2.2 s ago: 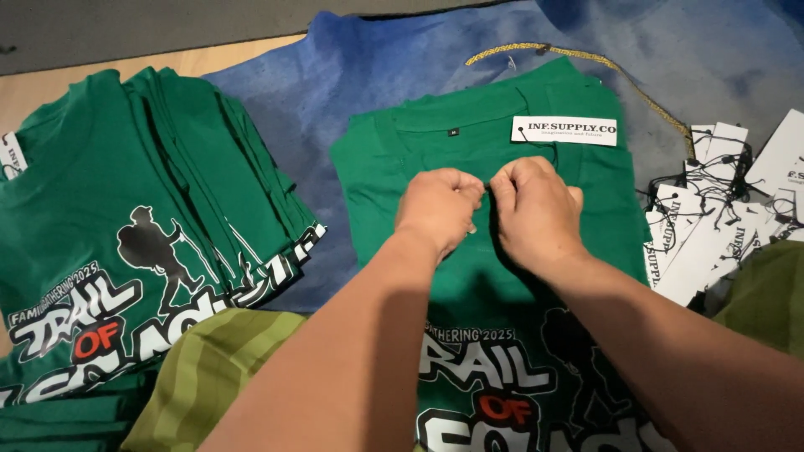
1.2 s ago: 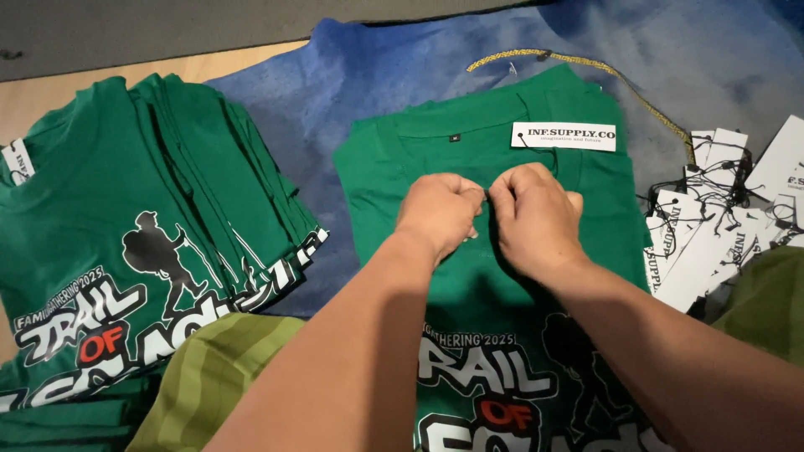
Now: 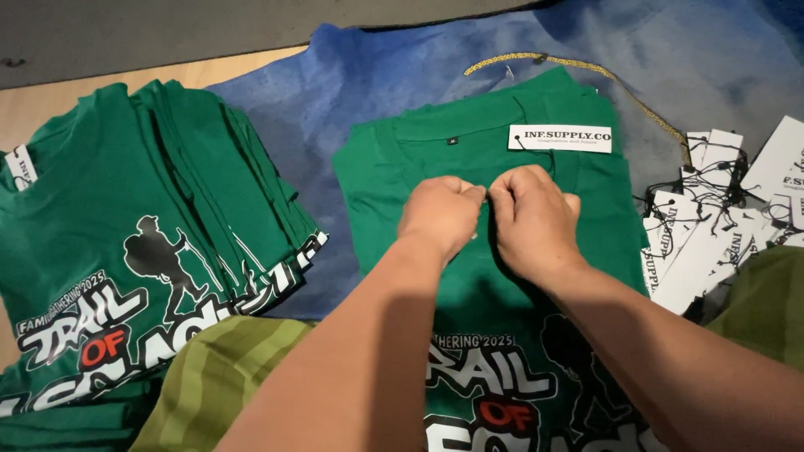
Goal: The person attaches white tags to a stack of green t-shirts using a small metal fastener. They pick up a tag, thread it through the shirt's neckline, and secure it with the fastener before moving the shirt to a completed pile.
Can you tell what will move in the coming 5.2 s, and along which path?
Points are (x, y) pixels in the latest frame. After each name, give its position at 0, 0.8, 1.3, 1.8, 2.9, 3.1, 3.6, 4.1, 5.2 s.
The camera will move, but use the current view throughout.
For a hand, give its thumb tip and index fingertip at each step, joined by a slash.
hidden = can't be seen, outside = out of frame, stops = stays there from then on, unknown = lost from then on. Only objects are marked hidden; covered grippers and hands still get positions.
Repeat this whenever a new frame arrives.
white hang tag with black string: (560, 138) (562, 136) (516, 159) (503, 167) (517, 246) (495, 257) (501, 248) (495, 254) (491, 231)
left hand: (475, 195)/(480, 207) (466, 202)/(472, 204) (341, 257)/(346, 253) (359, 232)/(367, 238) (445, 289)/(448, 279) (461, 293)/(468, 298) (483, 293)/(484, 285) (485, 258)/(476, 270) (470, 279)/(463, 284)
right hand: (495, 191)/(496, 201) (513, 187)/(517, 180) (563, 203)/(588, 161) (529, 215)/(508, 167) (528, 238)/(522, 230) (507, 250)/(501, 245) (497, 252)/(502, 255) (516, 232)/(516, 222) (511, 218)/(505, 230)

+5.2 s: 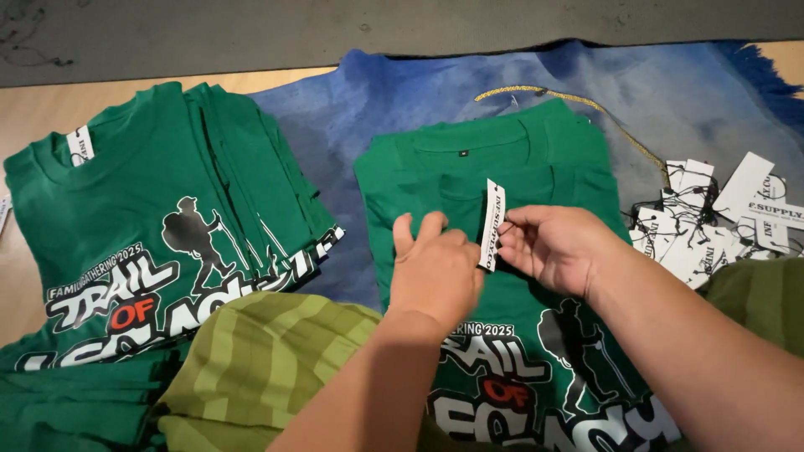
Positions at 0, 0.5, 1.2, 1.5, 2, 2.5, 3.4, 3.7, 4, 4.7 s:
white hang tag with black string: (492, 225) (481, 229) (494, 207) (485, 209) (477, 207) stops
left hand: (474, 264)/(467, 269) (478, 253)/(468, 260) (465, 251)/(470, 251) (470, 238)/(480, 235) (470, 242)/(483, 240) (464, 242)/(467, 209) (464, 246)/(470, 239) (465, 238)/(475, 241) (470, 239)/(477, 240) (413, 206)/(425, 167)
right hand: (509, 216)/(504, 226) (491, 209)/(502, 228) (499, 210)/(503, 217) (498, 232)/(499, 238) (504, 251)/(504, 246) (521, 210)/(511, 202) (499, 237)/(499, 233) (504, 210)/(501, 204) (502, 226)/(501, 224) (514, 227)/(524, 159)

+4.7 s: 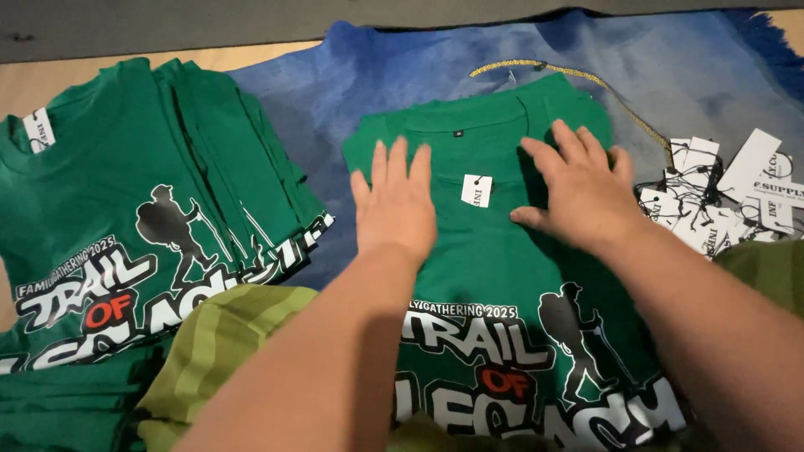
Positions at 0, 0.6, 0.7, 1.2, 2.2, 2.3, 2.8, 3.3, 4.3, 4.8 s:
white hang tag with black string: (476, 191) (477, 191) (478, 193) (473, 187) (435, 182) (410, 172) (88, 116) outside (32, 134) (32, 134)
green printed t-shirt: (502, 291) (504, 290) (503, 292) (502, 289) (462, 295) (445, 290) (122, 229) (67, 216) (89, 234) (89, 234)
left hand: (410, 192)/(423, 149) (417, 212)/(408, 171) (405, 201)/(398, 169) (383, 170)/(374, 165) (367, 232)/(370, 213) (339, 222)/(344, 200) outside/(4, 168) outside (104, 238)/(75, 187) (117, 252)/(77, 211)
right hand: (517, 213)/(528, 141) (575, 208)/(582, 172) (606, 200)/(597, 181) (600, 187)/(592, 166) (526, 245)/(520, 216) (488, 234)/(485, 197) (166, 172)/(165, 123) (104, 211)/(147, 144) (148, 259)/(118, 176) (135, 262)/(122, 191)

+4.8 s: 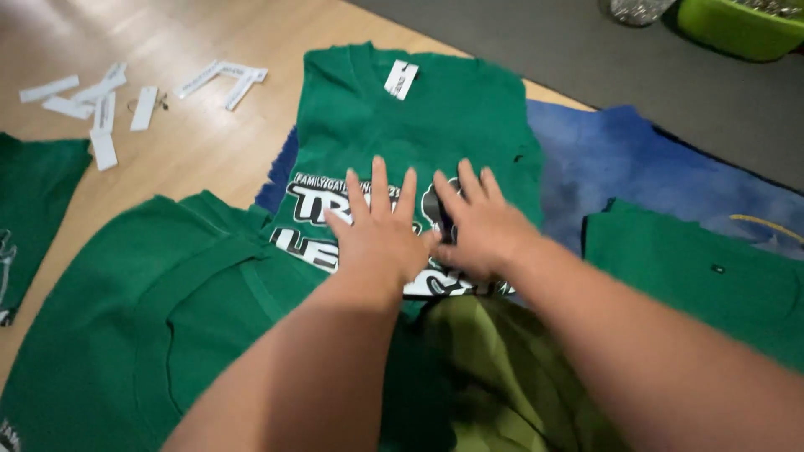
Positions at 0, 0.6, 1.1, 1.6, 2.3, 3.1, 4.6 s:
green printed t-shirt: (710, 289) (710, 289) (710, 289) (710, 289) (753, 410) (779, 420) outside
left hand: (430, 228)/(407, 176) (674, 425)/(653, 363) outside outside outside/(694, 432) outside/(714, 450) outside
right hand: (432, 243)/(444, 177) (651, 438)/(688, 373) outside/(724, 431) outside/(726, 436) outside outside outside

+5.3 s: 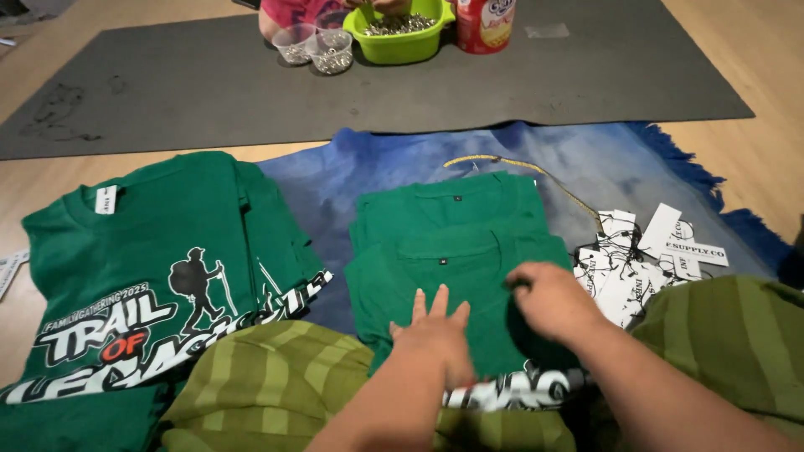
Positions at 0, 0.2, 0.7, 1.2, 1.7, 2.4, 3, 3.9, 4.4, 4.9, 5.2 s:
white hang tag with black string: hidden hidden hidden hidden hidden (455, 315) (495, 272) (450, 307) (446, 306) (458, 312) (450, 311)
left hand: (461, 384)/(461, 307) (453, 394)/(463, 309) (452, 392)/(466, 309) (452, 324)/(450, 298) (442, 307)/(449, 313) (441, 323)/(448, 320) (433, 323)/(443, 314) (446, 317)/(451, 314) (449, 308)/(447, 320) (425, 301)/(435, 305) (407, 288)/(419, 283)
right hand: (524, 291)/(511, 284) (580, 282)/(580, 258) (596, 274)/(585, 258) (470, 289)/(468, 288) (449, 330)/(430, 297) (459, 328)/(453, 316) (495, 284)/(496, 276) (456, 317)/(449, 307) (455, 313)/(442, 302) (487, 294)/(478, 278) (518, 306)/(522, 304)

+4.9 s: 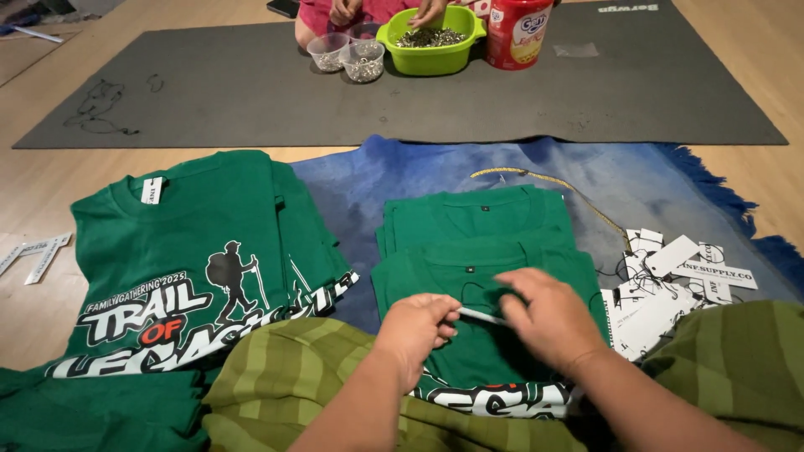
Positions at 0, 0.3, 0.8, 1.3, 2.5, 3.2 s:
white hang tag with black string: (481, 316) (474, 316) (472, 312) (513, 273) (482, 284) (471, 328)
left hand: (448, 304)/(457, 309) (431, 290)/(443, 286) (430, 290)/(434, 284) (429, 300)/(427, 289) (453, 303)/(462, 299) (435, 304)/(445, 308)
right hand: (511, 300)/(501, 283) (539, 314)/(542, 312) (501, 305)/(505, 284) (532, 297)/(527, 292) (509, 307)/(496, 300) (492, 348)/(476, 335)

